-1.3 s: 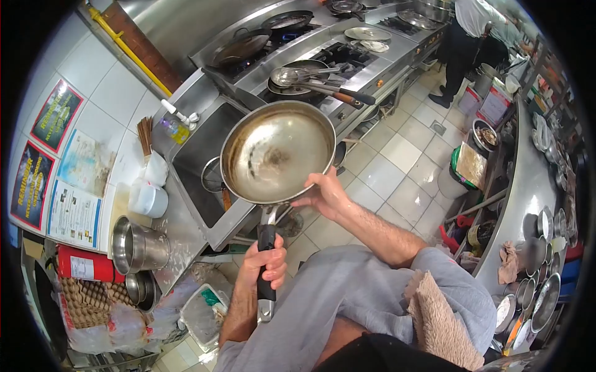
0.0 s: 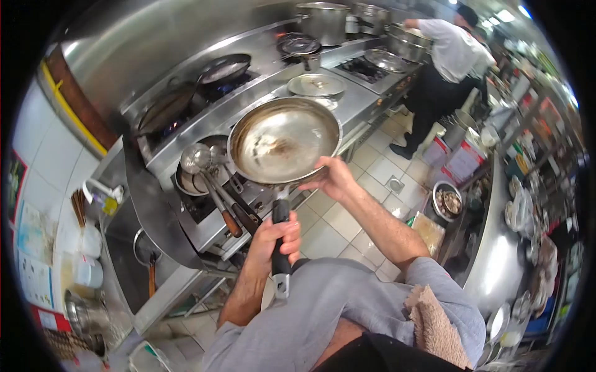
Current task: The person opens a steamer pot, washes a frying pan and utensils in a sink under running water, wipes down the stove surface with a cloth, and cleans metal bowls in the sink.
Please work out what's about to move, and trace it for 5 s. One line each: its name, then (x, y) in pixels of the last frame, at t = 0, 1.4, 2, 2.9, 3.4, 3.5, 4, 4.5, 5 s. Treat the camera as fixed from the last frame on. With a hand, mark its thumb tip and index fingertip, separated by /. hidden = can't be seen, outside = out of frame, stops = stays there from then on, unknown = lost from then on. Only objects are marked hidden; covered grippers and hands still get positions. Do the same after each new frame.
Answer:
steel frying pan with black handle: (284, 142) (280, 115) (273, 113) stops
left hand: (294, 223)/(291, 222) (321, 129)/(318, 133) (309, 129)/(306, 131) (292, 298)/(299, 303) (272, 322)/(273, 322) (274, 325)/(274, 324) (251, 371)/(252, 369) outside outside
right hand: (317, 163)/(309, 157) (307, 112)/(302, 113) (299, 113)/(294, 114) (306, 95)/(311, 103) (163, 148)/(156, 138) (144, 161)/(139, 153) (97, 268)/(94, 256) (126, 328)/(114, 309) (126, 341)/(112, 326)

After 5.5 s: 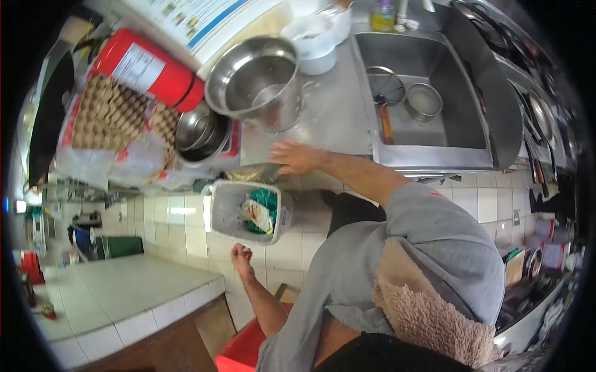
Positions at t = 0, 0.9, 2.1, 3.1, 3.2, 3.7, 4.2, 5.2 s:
mesh skimmer with wooden handle: (381, 99) (381, 99) (388, 78) (386, 90) (385, 81) (415, 71) (404, 84) (392, 82)
small round metal sieve bowl: (423, 101) (426, 91) (431, 76) stops
dark scouring pad: hidden (310, 36) (310, 36) (298, 42) (297, 21) (412, 42) (373, 71) (401, 117)
left hand: (239, 245)/(240, 244) (381, 136)/(374, 130) (400, 118)/(395, 114) (383, 142)/(374, 125) (386, 138)/(378, 123) (424, 122)/(421, 123) (417, 128)/(413, 128) (416, 120)/(407, 118)
right hand: (283, 173)/(271, 160) (429, 101)/(429, 104) (413, 33)/(410, 34) (306, 40)/(298, 38) (308, 17)/(301, 12) (412, 49)/(416, 51) (391, 74)/(383, 69) (400, 88)/(398, 93)

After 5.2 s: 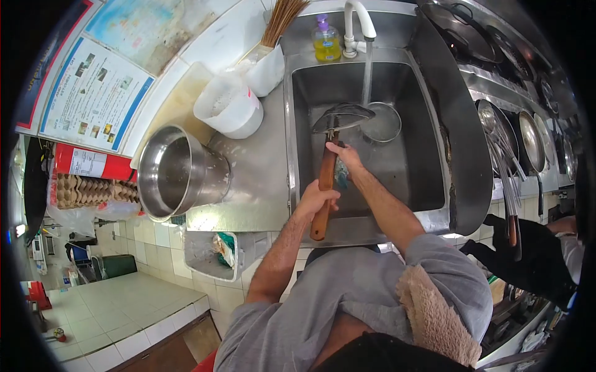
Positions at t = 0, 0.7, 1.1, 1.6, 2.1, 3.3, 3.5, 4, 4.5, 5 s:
mesh skimmer with wooden handle: (332, 130) (331, 140) (314, 186) (357, 111) (363, 94) (372, 110) (377, 107) (361, 98) (368, 91) (340, 92)
small round metal sieve bowl: (381, 122) (381, 122) (381, 122) (381, 123) (385, 133) (386, 181) stops
dark scouring pad: (341, 171) (307, 147) (199, 80) (223, 102) stops
left hand: (338, 197)/(331, 191) (297, 159)/(329, 171) (318, 172)/(320, 180) (360, 88)/(356, 91) (370, 59)/(375, 62) (373, 53)/(375, 55) (389, 50)/(390, 53) (361, 79)/(363, 76) (366, 67)/(365, 68) (312, 98)/(311, 92)
right hand: (331, 147)/(336, 146) (299, 148)/(306, 143) (204, 70)/(216, 57) (375, 113)/(375, 111) (384, 158)/(384, 155) (396, 148)/(389, 137) (400, 135)/(393, 129) (362, 66)/(362, 73) (369, 54)/(363, 50) (368, 43)/(376, 37)

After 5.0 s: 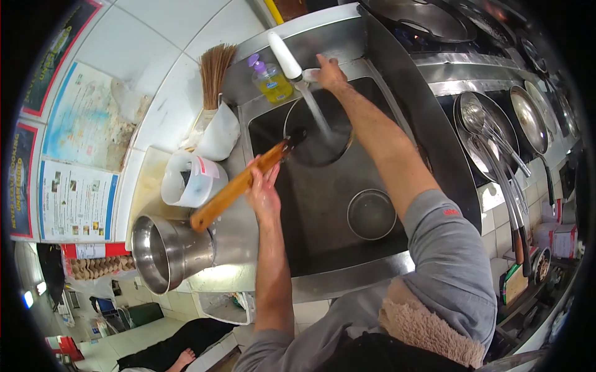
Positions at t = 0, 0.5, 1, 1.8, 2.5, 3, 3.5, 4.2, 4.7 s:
steel frying pan with black handle: (529, 119) (529, 119) (529, 119) (529, 119) (529, 119) (529, 119) (529, 123) (543, 131) (574, 156)
mesh skimmer with wooden handle: (293, 140) (287, 195) (257, 234) (545, 186) (517, 147) (495, 141) stops
white faucet handle: (312, 74) (313, 76) (385, 162) hidden hidden hidden hidden hidden hidden
left hand: (253, 169)/(255, 158) (255, 227)/(247, 210) (188, 237)/(172, 205) unknown
right hand: (313, 71)/(321, 59) (311, 71)/(311, 77) (526, 111)/(517, 82) (522, 320)/(522, 315) (551, 254)/(549, 252) (564, 169)/(555, 163) (548, 147)/(542, 142) (551, 155)/(545, 145) (579, 178)/(574, 170)

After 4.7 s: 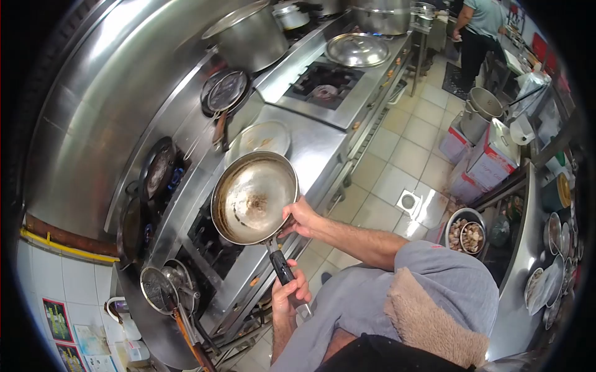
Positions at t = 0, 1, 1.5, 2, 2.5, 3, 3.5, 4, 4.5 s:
steel frying pan with black handle: (255, 198) (438, 32) (454, 14) outside outside outside outside outside outside
left hand: (293, 282)/(293, 263) (403, 35)/(400, 34) outside outside outside outside outside outside outside
right hand: (284, 214)/(281, 203) (458, 50)/(453, 48) (469, 26)/(464, 26) (459, 9)/(457, 8) outside outside outside outside outside

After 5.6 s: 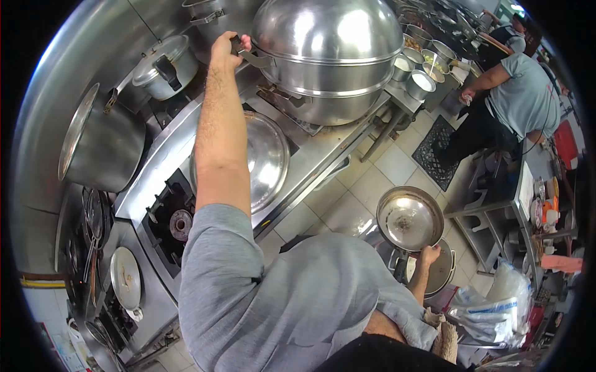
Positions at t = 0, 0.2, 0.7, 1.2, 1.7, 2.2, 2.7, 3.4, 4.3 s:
steel frying pan with black handle: (410, 219) (405, 222) (392, 222) (392, 214) (388, 208) (386, 206) (380, 204) (385, 188) (137, 298)
left hand: (235, 32)/(239, 35) (236, 32)/(236, 35) (238, 30)/(237, 32) (236, 29)/(236, 31) (235, 26)/(236, 27) (236, 25)/(236, 26) (235, 27)/(236, 28) (205, 157)/(201, 147) outside/(174, 371)
right hand: (427, 247)/(434, 242) (417, 253)/(427, 248) (405, 253)/(415, 248) (406, 246)/(417, 241) (405, 238)/(415, 233) (404, 237)/(414, 231) (398, 234)/(409, 229) (408, 231)/(414, 220) (157, 296)/(151, 286)

